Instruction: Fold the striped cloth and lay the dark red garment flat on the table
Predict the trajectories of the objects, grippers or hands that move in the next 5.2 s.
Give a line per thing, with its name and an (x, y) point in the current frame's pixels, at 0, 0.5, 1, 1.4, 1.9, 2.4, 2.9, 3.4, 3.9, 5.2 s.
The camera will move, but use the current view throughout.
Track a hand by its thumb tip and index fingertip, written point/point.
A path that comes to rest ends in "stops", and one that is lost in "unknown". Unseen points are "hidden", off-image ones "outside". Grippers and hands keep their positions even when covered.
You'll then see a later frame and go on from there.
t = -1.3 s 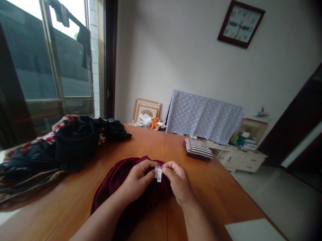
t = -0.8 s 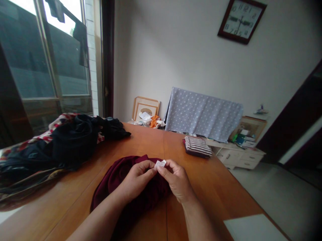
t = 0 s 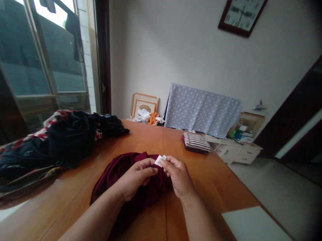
dark red garment: (132, 187) (133, 186) (133, 185) (133, 185) (131, 184) (130, 181) stops
left hand: (159, 170)/(160, 169) (162, 169)/(162, 170) (162, 169)/(163, 170) (163, 167)/(162, 173) (157, 163)/(158, 162) (153, 164)/(156, 161) (156, 166)/(159, 164) (160, 169)/(162, 168) (157, 168)/(157, 164) (157, 166)/(160, 167)
right hand: (161, 160)/(161, 166) (162, 161)/(162, 166) (162, 160)/(162, 166) (163, 160)/(161, 165) (158, 165)/(157, 165) (155, 170)/(155, 173) (168, 158)/(163, 159) (170, 157)/(166, 160) (162, 171)/(162, 171) (166, 160)/(164, 163)

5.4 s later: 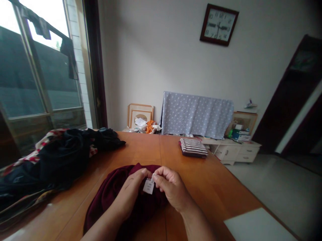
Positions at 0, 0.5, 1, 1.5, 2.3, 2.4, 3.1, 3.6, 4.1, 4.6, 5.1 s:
dark red garment: (127, 199) (127, 199) (127, 200) (127, 200) (128, 200) (128, 201) (128, 201) (128, 202) (131, 205) (141, 207) (148, 197)
left hand: (147, 172)/(152, 182) (152, 176)/(151, 184) (152, 174)/(150, 184) (151, 173)/(153, 182) (155, 185)/(157, 182) (155, 185)/(157, 182) (157, 185)/(158, 182) (155, 175)/(157, 178) (126, 162)/(123, 158) (145, 175)/(147, 171) (147, 182)/(154, 176)
right hand: (155, 175)/(155, 181) (153, 179)/(155, 185) (153, 180)/(155, 186) (159, 173)/(157, 178) (162, 169)/(160, 172) (162, 169)/(160, 172) (163, 167)/(162, 171) (155, 173)/(156, 177) (161, 168)/(160, 171) (143, 191)/(145, 176) (171, 159)/(155, 162)

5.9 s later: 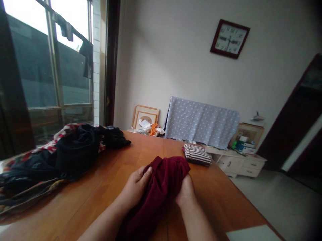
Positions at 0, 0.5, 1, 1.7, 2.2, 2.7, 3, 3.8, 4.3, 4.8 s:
dark red garment: (158, 194) (149, 194) (154, 194) (150, 194) (154, 202) (158, 200) (164, 199) (164, 200) (162, 197) (163, 200)
left hand: (155, 168)/(159, 172) (136, 162)/(141, 160) (146, 164)/(145, 165) (136, 157)/(147, 167) (150, 167)/(157, 169) (144, 160)/(157, 164) (144, 162)/(153, 168) (155, 170)/(160, 165) (147, 165)/(150, 166) (152, 170)/(151, 177)
right hand: (178, 163)/(165, 162) (177, 166)/(174, 165) (169, 172)/(167, 166) (174, 167)/(179, 161) (160, 173)/(155, 172) (173, 167)/(158, 168) (176, 165)/(163, 165) (181, 163)/(170, 162) (177, 165)/(174, 161) (180, 164)/(176, 160)

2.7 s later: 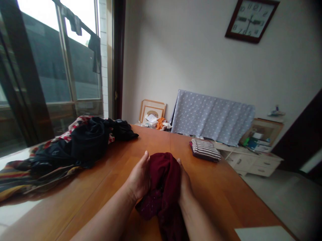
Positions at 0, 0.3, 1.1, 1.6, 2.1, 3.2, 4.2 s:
left hand: (151, 152)/(164, 156) (151, 154)/(160, 160) (162, 162)/(167, 158) (155, 156)/(157, 158) (159, 162)/(159, 168) (149, 154)/(148, 161) (159, 161)/(157, 163)
right hand: (181, 160)/(165, 160) (184, 158)/(171, 158) (189, 157)/(178, 155) (184, 158)/(182, 155) (188, 157)/(183, 153) (196, 155)/(188, 152) (166, 168)/(165, 164)

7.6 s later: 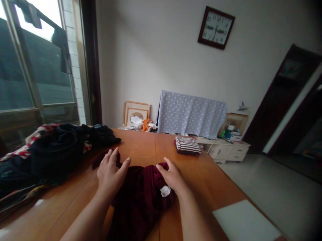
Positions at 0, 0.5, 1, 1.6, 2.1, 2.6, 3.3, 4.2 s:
dark red garment: (141, 195) (143, 194) (137, 190) (142, 191) (146, 187) (140, 199) (136, 194) (130, 234)
left hand: (132, 161)/(125, 150) (145, 174)/(144, 174) (119, 154)/(124, 151) (135, 161)/(141, 160) (138, 170)/(137, 162) (153, 182)/(152, 182) (155, 191)/(150, 188) (154, 234)/(157, 198)
right hand: (159, 166)/(164, 158) (165, 158)/(161, 160) (160, 163)/(155, 162) (166, 158)/(160, 159) (184, 157)/(181, 153) (158, 167)/(157, 165) (161, 170)/(160, 172) (172, 195)/(173, 188)

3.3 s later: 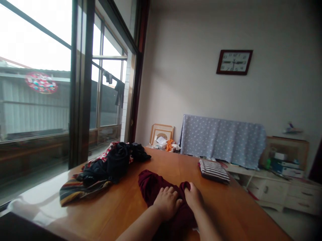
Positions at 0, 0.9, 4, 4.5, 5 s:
dark red garment: (166, 202) (167, 220) (163, 208) (156, 219) (160, 213)
left hand: (182, 201)/(178, 200) (184, 223)/(185, 201) unknown
right hand: (186, 187)/(185, 189) (196, 201)/(197, 197) (244, 214)/(243, 211) outside/(222, 234) (233, 229)/(232, 226)

